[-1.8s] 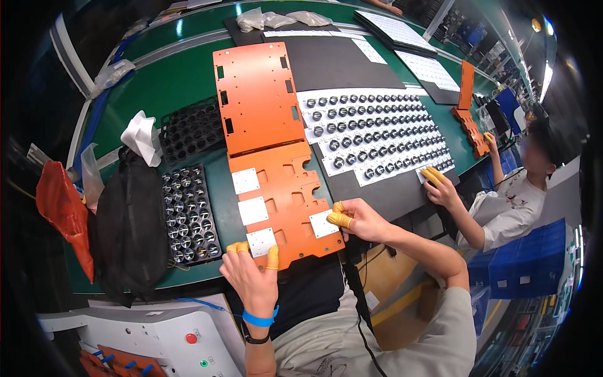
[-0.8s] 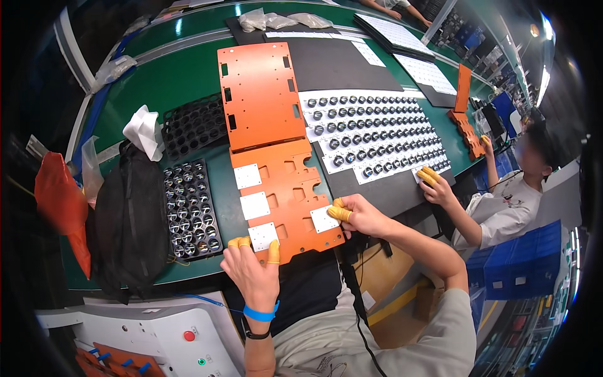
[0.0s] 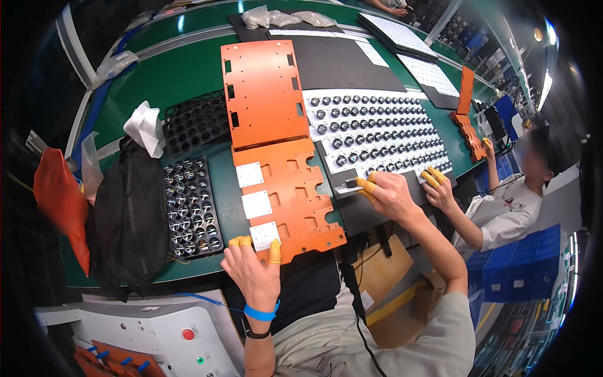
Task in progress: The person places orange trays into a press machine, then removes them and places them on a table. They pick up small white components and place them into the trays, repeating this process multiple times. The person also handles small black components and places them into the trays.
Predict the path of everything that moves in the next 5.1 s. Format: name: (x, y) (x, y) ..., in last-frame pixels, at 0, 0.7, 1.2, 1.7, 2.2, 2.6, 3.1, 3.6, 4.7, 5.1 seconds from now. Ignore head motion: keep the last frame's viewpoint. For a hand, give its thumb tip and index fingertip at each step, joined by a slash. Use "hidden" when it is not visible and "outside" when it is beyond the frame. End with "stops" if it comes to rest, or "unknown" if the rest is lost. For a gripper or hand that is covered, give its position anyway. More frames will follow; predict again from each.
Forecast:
white square board with black lens: (349, 187) (358, 191) (359, 177) stops
white square board with black lens: (265, 236) (265, 236) (265, 236) (265, 236) (295, 247) (320, 245) (344, 187) (345, 179) stops
left hand: (275, 243)/(253, 240) (275, 244)/(252, 240) (276, 244)/(253, 240) (273, 241)/(253, 240) (275, 240)/(285, 239) (311, 244)/(321, 232) (281, 227)/(275, 226) (260, 212)/(252, 219) (234, 185)/(228, 187) (237, 177)/(232, 180)
right hand: (362, 191)/(361, 184) (364, 196)/(367, 182) (362, 182)/(366, 170) (340, 206)/(346, 195) (316, 248)/(319, 227) (324, 253)/(329, 232) (351, 192)/(351, 178) (348, 186)/(350, 171) (334, 213)/(334, 196) (293, 258)/(283, 229)

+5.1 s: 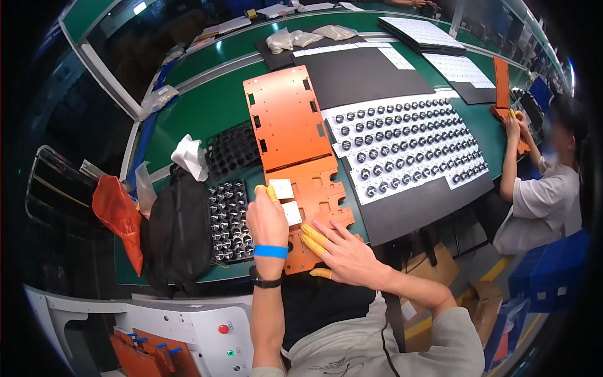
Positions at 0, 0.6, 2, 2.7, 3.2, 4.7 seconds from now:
white square board with black lens: (291, 213) (357, 229) (448, 185) stops
white square board with black lens: (281, 188) (355, 259) (350, 259) (347, 246) (430, 194) (439, 185)
left hand: (269, 194)/(266, 197) (350, 219)/(359, 220) (352, 217)/(364, 221) (350, 219)/(368, 208) (347, 228)/(332, 204) (348, 238)/(342, 223)
right hand: (320, 265)/(309, 239) (368, 229)/(373, 212) (450, 187)/(454, 177) (358, 259)/(365, 236) (433, 201)/(438, 189) (403, 79)/(404, 75)

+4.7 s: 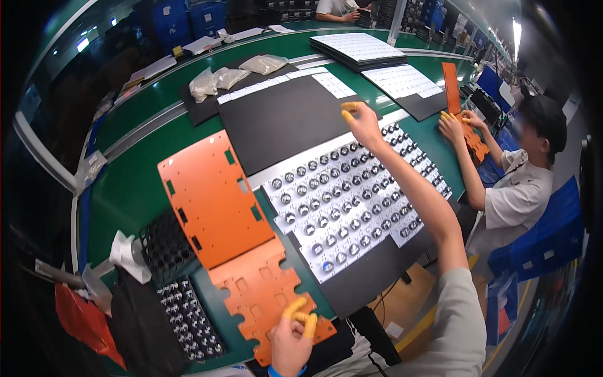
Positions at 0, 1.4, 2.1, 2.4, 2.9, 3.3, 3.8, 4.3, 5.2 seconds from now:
bunch of small white boards: (334, 85) (292, 118) (265, 142) (284, 144) (284, 144) (284, 144) (270, 150) (267, 147) (281, 146)
left hand: (314, 317)/(303, 302) (320, 324)/(315, 305) (322, 316)/(316, 300) (325, 316)/(319, 299) (323, 316)/(319, 299) (325, 317)/(321, 301) (324, 317)/(320, 302) (317, 317)/(316, 299) (318, 316)/(315, 300)
right hand: (344, 114)/(345, 108) (274, 134)/(280, 116) (243, 153)/(250, 145) (246, 143)/(251, 142) (246, 146)/(250, 142) (248, 144)/(250, 142) (262, 143)/(264, 141) (249, 169)/(259, 151) (250, 156)/(250, 148)

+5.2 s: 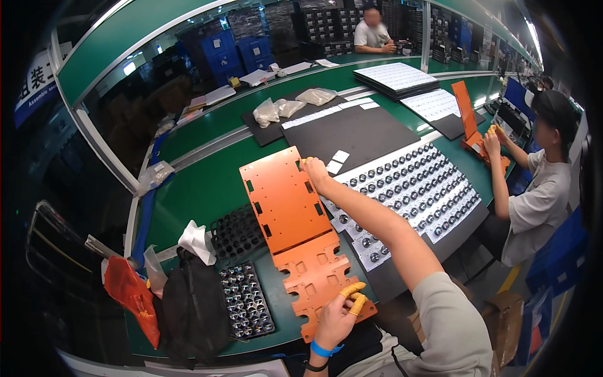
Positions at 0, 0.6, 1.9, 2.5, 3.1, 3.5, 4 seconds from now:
right hand: (311, 172)/(311, 165) (309, 166)/(310, 162) (307, 173)/(309, 172) (336, 158)/(335, 154) (339, 166)/(337, 162) (333, 170)/(332, 168) (329, 180)/(332, 174)

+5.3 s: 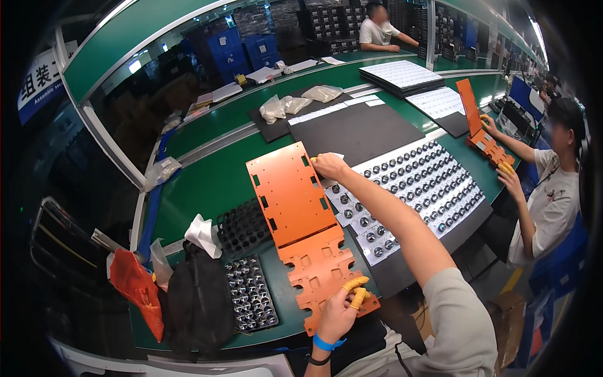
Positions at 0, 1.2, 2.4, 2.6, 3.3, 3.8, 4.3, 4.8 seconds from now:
bunch of small white boards: (330, 159) (335, 160) (340, 156) (345, 152) (358, 141) (368, 136) stops
black foam sheet: (355, 133) (355, 133) (355, 133) (355, 133) (355, 133) (370, 126) (371, 127) (365, 127)
left hand: (360, 294)/(363, 281) (360, 296)/(362, 282) (373, 242)/(367, 232) (358, 191)/(346, 185) (333, 153)/(326, 157) (342, 144)/(334, 149) (336, 149)/(335, 152) (327, 155)/(321, 158)
right hand: (317, 165)/(318, 165) (334, 161)/(335, 146) (337, 164)/(343, 145) (340, 162)/(346, 144) (347, 157)/(356, 140) (381, 129)/(396, 125) (393, 131)/(404, 136) (385, 139)/(397, 140)

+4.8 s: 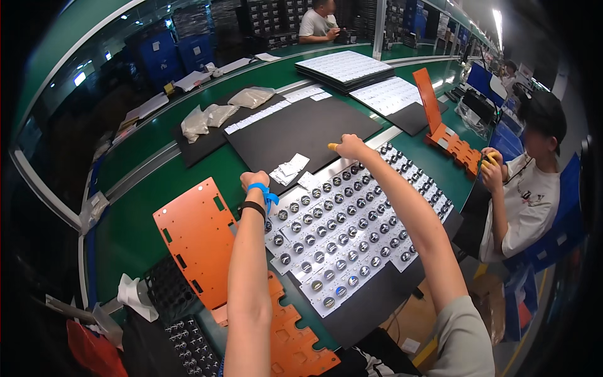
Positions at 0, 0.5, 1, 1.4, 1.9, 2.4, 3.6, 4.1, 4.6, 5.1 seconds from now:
bunch of small white boards: (288, 170) (271, 186) hidden hidden hidden hidden outside outside outside (216, 370)
small white square board: hidden hidden hidden hidden hidden (249, 147) (222, 282) (247, 328) (247, 310) hidden
black foam sheet: (300, 137) (285, 150) stops
left hand: (258, 173)/(253, 176) (248, 191)/(230, 190) (235, 189)/(216, 193) (268, 144)/(242, 136) (154, 197)/(149, 176) (193, 222)/(204, 204) (220, 272)/(235, 257) (185, 294)/(189, 284) (188, 298)/(186, 289) (223, 288)/(235, 279)
right hand: (327, 145)/(342, 144) (280, 184)/(285, 167) (255, 202)/(252, 188) (252, 184)/(250, 171) (257, 191)/(253, 183) (259, 161)/(255, 147) (226, 278)/(217, 265) (244, 315)/(239, 299) (251, 313)/(241, 301) (237, 271)/(232, 254)

